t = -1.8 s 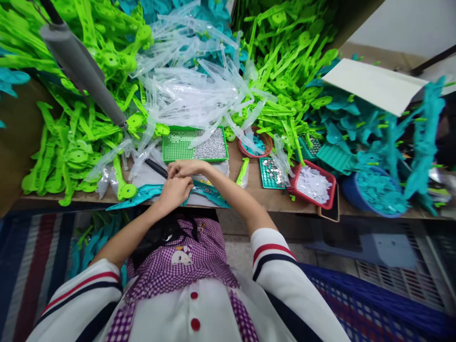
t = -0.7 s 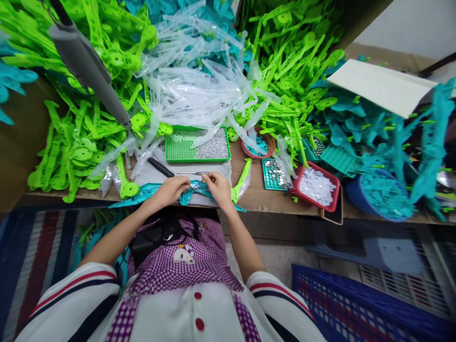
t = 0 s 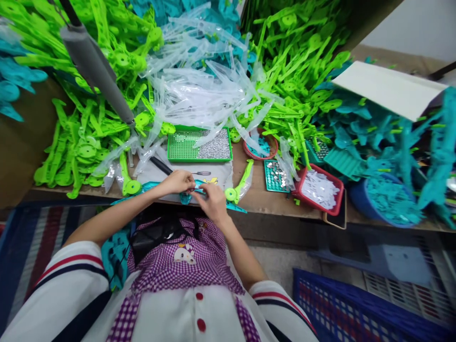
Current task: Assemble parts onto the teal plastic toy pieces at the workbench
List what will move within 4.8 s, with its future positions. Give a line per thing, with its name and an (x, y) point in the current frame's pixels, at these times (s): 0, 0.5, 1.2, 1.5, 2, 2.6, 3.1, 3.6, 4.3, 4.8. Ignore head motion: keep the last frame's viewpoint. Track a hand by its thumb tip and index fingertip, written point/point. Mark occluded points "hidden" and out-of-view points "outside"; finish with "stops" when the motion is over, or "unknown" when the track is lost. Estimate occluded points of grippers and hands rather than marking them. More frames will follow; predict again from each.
teal toy bow shell, inner half with batteries: (194, 189) (193, 189) (191, 186) (188, 185) (186, 184) (188, 183) stops
left hand: (194, 185)/(194, 188) (194, 184)/(193, 186) (193, 188)/(194, 191) (192, 189)/(193, 191) (193, 189)/(194, 190) (195, 186)/(196, 187) (194, 190)/(197, 188) (188, 193)/(199, 187) (192, 194)/(196, 186) (192, 192)/(197, 185)
right hand: (191, 191)/(195, 188) (199, 180)/(202, 185) (198, 183)/(194, 182) (198, 184)/(197, 185) (195, 181)/(194, 183) (195, 183)/(192, 183) (194, 184)/(196, 184) (204, 175)/(200, 173) (208, 189)/(205, 187) (207, 195)/(205, 185)

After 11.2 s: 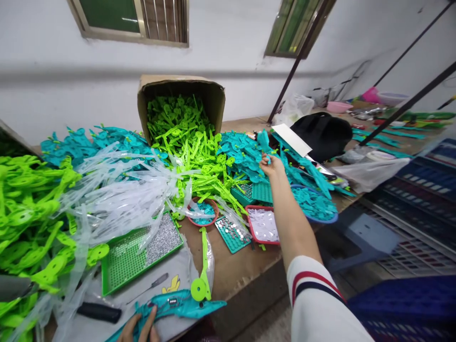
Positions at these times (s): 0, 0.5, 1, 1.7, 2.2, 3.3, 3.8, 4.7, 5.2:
teal toy bow shell, inner half with batteries: hidden (143, 310) (135, 321) (143, 339) (141, 337) (128, 339) outside hidden hidden
teal toy bow shell, cover half: (264, 143) (232, 162) (124, 175) (135, 325) (133, 322) (135, 322) (135, 320) (139, 322) (118, 338)
right hand: (266, 156)/(267, 153) (231, 221)/(233, 212) (220, 299)/(212, 270) (210, 323)/(192, 314) (200, 320)/(186, 306) (167, 318)/(161, 300) (168, 315)/(163, 299) (174, 316)/(166, 299) outside/(109, 332)

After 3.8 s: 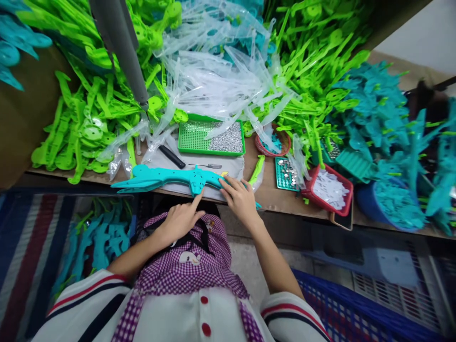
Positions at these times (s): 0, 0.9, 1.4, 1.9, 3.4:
left hand: (201, 212)/(203, 194) (179, 183)/(184, 173) (165, 186)/(168, 174) (137, 190)/(137, 190) (172, 183)/(177, 173)
right hand: (221, 189)/(217, 180) (224, 193)/(219, 182) (186, 184)/(181, 173) (156, 180)/(152, 168) (197, 189)/(192, 177)

